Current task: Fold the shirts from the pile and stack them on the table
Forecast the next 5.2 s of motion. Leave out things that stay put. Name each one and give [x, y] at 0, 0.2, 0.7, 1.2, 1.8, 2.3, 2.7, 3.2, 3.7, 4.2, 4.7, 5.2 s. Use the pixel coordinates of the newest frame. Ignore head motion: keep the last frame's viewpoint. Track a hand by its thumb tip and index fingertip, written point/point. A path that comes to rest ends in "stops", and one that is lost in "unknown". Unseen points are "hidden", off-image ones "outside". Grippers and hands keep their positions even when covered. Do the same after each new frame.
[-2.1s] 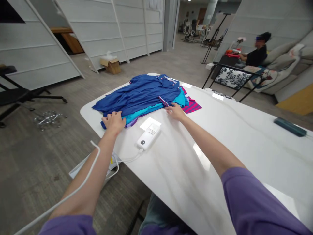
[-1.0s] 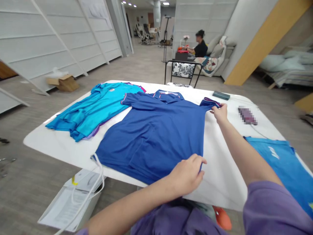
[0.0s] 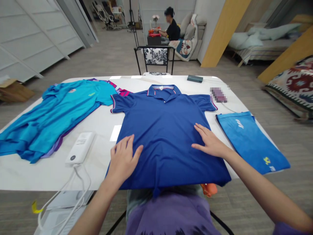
navy blue polo shirt: [165, 134] [164, 135] [165, 127] [163, 126] [165, 132] [161, 133] [154, 117] [154, 120] [176, 129] [175, 129] [168, 123] [171, 127]
left hand: [141, 146]/[136, 134] [147, 105]/[146, 100] [156, 90]/[152, 86] [152, 111]/[144, 104] [135, 166]/[131, 148] [112, 175]/[106, 172] [113, 177]/[113, 177] [112, 180]/[110, 183] [159, 196]/[163, 191] [152, 163]/[154, 148] [149, 169]/[148, 149] [159, 168]/[158, 148]
right hand: [192, 144]/[193, 125] [181, 109]/[183, 103] [172, 93]/[176, 87] [178, 114]/[182, 104] [211, 169]/[213, 150] [143, 134]/[146, 124] [105, 101]/[115, 95] [117, 83]/[119, 86] [176, 89]/[177, 89] [161, 89]/[161, 88] [152, 85]/[152, 84] [148, 92]/[150, 87]

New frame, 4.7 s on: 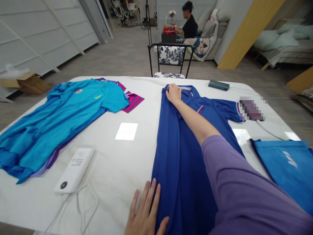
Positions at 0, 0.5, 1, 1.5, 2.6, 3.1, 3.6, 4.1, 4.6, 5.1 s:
navy blue polo shirt: [186, 147] [192, 156] [205, 169] [195, 160] [182, 160] [180, 152] [185, 172] [187, 174] [195, 229] outside
left hand: [158, 214]/[160, 188] [175, 224]/[176, 195] outside/[238, 225] outside outside outside/[199, 222] outside/[176, 226] outside outside [165, 214]/[162, 189]
right hand: [167, 92]/[167, 90] [163, 103]/[166, 95] [259, 179]/[256, 171] [239, 112]/[244, 114] [173, 92]/[176, 88] [170, 108]/[172, 102] [197, 172]/[189, 151] outside outside [290, 221]/[256, 191]

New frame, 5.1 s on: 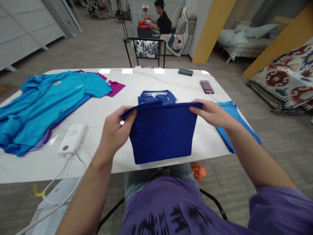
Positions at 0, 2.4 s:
navy blue polo shirt: [161, 127] [255, 119]
left hand: [136, 112]/[136, 112] [231, 97]/[222, 87]
right hand: [189, 109]/[185, 110] [268, 90]/[272, 87]

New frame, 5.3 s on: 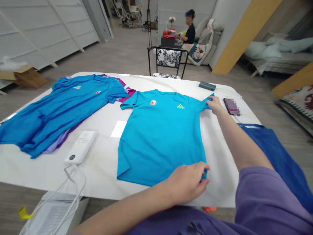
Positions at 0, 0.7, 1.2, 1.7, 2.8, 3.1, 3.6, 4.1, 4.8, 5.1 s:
turquoise T-shirt with white back print: [164, 134] [179, 145] [179, 142] [181, 144] [172, 146] [167, 140] [176, 145] [194, 148] [184, 141] [184, 141]
left hand: [210, 186]/[211, 172] [150, 104]/[146, 100] [150, 107]/[144, 102] [158, 190]/[162, 170] [129, 184]/[126, 186] [131, 186]/[129, 187] [145, 193]/[146, 194] [179, 197]/[180, 193] [168, 180]/[171, 160] [168, 182]/[172, 161]
right hand: [206, 102]/[207, 97] [195, 110]/[200, 104] [198, 108]/[203, 101] [206, 179]/[206, 158] [126, 110]/[132, 108] [127, 104]/[132, 100] [163, 77]/[160, 85] unknown

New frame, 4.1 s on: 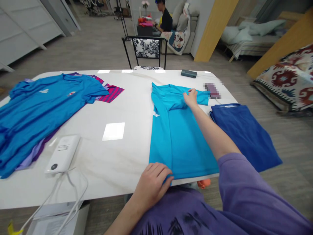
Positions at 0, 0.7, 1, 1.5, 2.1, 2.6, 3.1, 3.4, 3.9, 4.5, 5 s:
turquoise T-shirt with white back print: [180, 132] [172, 129] [171, 128] [174, 132] [170, 134] [166, 132] [157, 134] [158, 131] [159, 137] [168, 182] [163, 134]
left hand: [171, 177]/[171, 174] [161, 166]/[161, 148] [161, 168]/[161, 148] [153, 173]/[157, 155] [213, 175]/[213, 172] [196, 175]/[202, 173] [151, 178]/[155, 173] [156, 183]/[156, 159] [139, 191]/[144, 174] outside [145, 108]/[144, 104]

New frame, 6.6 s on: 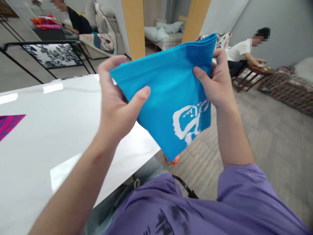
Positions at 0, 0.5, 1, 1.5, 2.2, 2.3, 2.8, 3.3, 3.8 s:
turquoise T-shirt with white back print: [174, 95] [171, 107] [156, 112] hidden hidden hidden hidden [159, 102] [159, 102]
blue T-shirt with white chest logo: outside outside outside outside outside outside outside [115, 144] [130, 144]
left hand: [150, 88]/[127, 62] [148, 106]/[137, 92] [16, 159]/outside outside outside outside outside [119, 150]/[122, 142] [61, 123]/[47, 122]
right hand: [195, 69]/[201, 62] [168, 100]/[167, 90] [141, 102]/[139, 96] outside/[6, 146] outside outside [15, 66]/[25, 70] [118, 91]/[122, 81] [113, 106]/[116, 96]

